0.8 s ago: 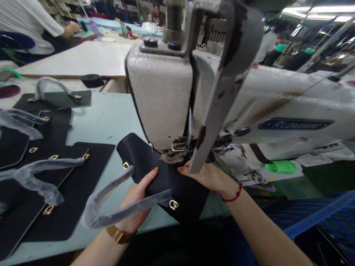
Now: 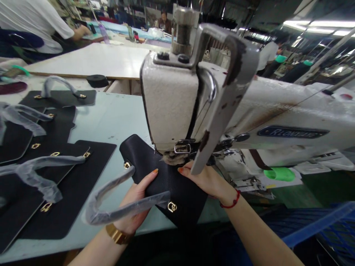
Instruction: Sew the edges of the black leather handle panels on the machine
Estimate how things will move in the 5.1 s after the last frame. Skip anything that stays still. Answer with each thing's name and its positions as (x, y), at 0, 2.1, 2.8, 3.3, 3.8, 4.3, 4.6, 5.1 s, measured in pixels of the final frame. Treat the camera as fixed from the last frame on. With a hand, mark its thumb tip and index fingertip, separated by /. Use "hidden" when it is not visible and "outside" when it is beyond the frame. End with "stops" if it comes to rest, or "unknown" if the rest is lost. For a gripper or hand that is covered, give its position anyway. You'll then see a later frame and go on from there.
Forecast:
black leather panel with wrapped handle: (161, 181) (155, 176) (154, 178) (153, 174) (149, 165) (142, 158) stops
left hand: (159, 171)/(159, 162) (155, 194)/(158, 195) (163, 189)/(161, 200) unknown
right hand: (180, 168)/(188, 179) (170, 192)/(167, 203) (172, 190)/(167, 207) (171, 184)/(166, 201) (172, 174)/(166, 189) (166, 194)/(159, 208) stops

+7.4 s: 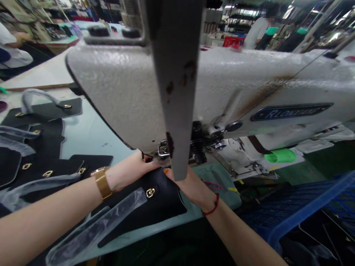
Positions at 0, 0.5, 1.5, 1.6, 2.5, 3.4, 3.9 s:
black leather panel with wrapped handle: (125, 211) (130, 202) (101, 200) (99, 196) (98, 187) (105, 186) (111, 179)
left hand: (169, 158)/(171, 152) (138, 230)/(135, 207) (132, 196)/(146, 188) (134, 195)/(146, 185) (135, 182)/(147, 173) unknown
right hand: (164, 169)/(171, 182) (169, 179)/(182, 192) (170, 180)/(177, 197) (169, 178)/(176, 195) (170, 188)/(167, 207) (167, 176)/(167, 197) (165, 164)/(162, 182)

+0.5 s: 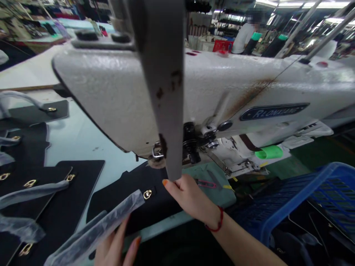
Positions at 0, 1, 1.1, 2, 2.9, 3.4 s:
black leather panel with wrapped handle: (125, 207) (93, 208) (91, 203) (90, 194) (98, 192) (104, 184)
left hand: (135, 235)/(131, 212) (128, 200)/(142, 191) (129, 199)/(142, 188) (130, 186)/(143, 176) unknown
right hand: (165, 180)/(178, 192) (166, 181)/(174, 198) (165, 179)/(173, 196) (166, 190)/(164, 209) (163, 177)/(163, 199) (161, 166)/(158, 184)

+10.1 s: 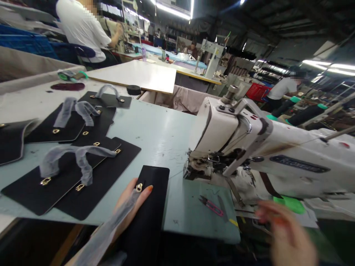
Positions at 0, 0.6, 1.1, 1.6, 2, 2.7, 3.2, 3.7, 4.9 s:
black leather panel with wrapped handle: (145, 218) (178, 143) stops
black leather panel with wrapped handle: (103, 177) (94, 178) (138, 199) (155, 209) (151, 197) (173, 154) (172, 164) (172, 161) (169, 161)
left hand: (148, 183)/(146, 181) (92, 173)/(82, 164) (125, 187)/(126, 180) (153, 217)/(155, 212) (152, 200)/(152, 205) (176, 164)/(175, 162) (183, 160)/(183, 159) (180, 165)/(181, 168) (180, 160)/(179, 162)
right hand: (265, 212)/(256, 205) (166, 165)/(169, 163) (149, 205)/(147, 200) (163, 213)/(155, 209) (175, 210)/(161, 230) (184, 177)/(179, 191) (187, 174)/(179, 189) (185, 176)/(180, 187) (183, 170)/(172, 181)

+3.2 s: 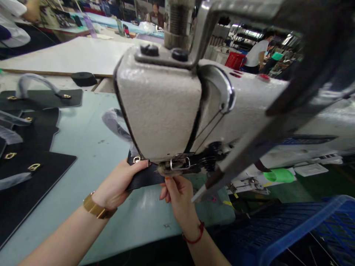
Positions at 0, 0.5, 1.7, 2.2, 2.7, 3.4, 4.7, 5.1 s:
black leather panel with wrapped handle: (143, 168) (143, 165) (141, 164) (139, 163) (128, 158) (117, 190) stops
pink thread snips: (205, 196) (205, 196) (205, 196) (205, 196) (205, 196) hidden (151, 173) (194, 202)
left hand: (156, 161)/(158, 158) (153, 169)/(157, 170) (153, 161)/(154, 162) (151, 164)/(150, 164) (150, 175)/(148, 170) (171, 229)/(174, 215) unknown
right hand: (167, 175)/(160, 194) (163, 178)/(160, 194) (161, 171)/(150, 188) (158, 171)/(146, 186) (161, 173)/(155, 194) (183, 184)/(181, 198) (154, 180)/(156, 175) (192, 203)/(189, 203)

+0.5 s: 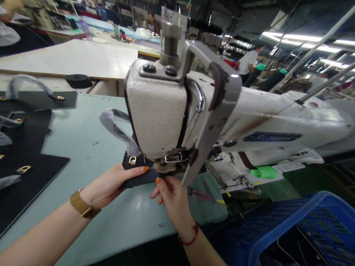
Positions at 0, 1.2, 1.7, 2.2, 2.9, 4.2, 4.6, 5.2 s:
black leather panel with wrapped handle: (139, 164) (137, 163) (134, 163) (124, 158) (113, 189) (113, 189) (113, 189) (104, 187)
pink thread snips: (200, 194) (200, 194) (200, 194) (200, 194) hidden (147, 171) (188, 199) (196, 198)
left hand: (149, 167)/(152, 168) (149, 160)/(150, 161) (146, 163)/(145, 164) (145, 174)/(143, 170) (166, 224)/(168, 212) unknown
right hand: (158, 176)/(155, 191) (157, 170)/(145, 186) (153, 170)/(141, 185) (156, 171)/(151, 192) (177, 182)/(176, 196) (149, 178)/(152, 174) (186, 200)/(183, 201) (168, 181)/(161, 187)

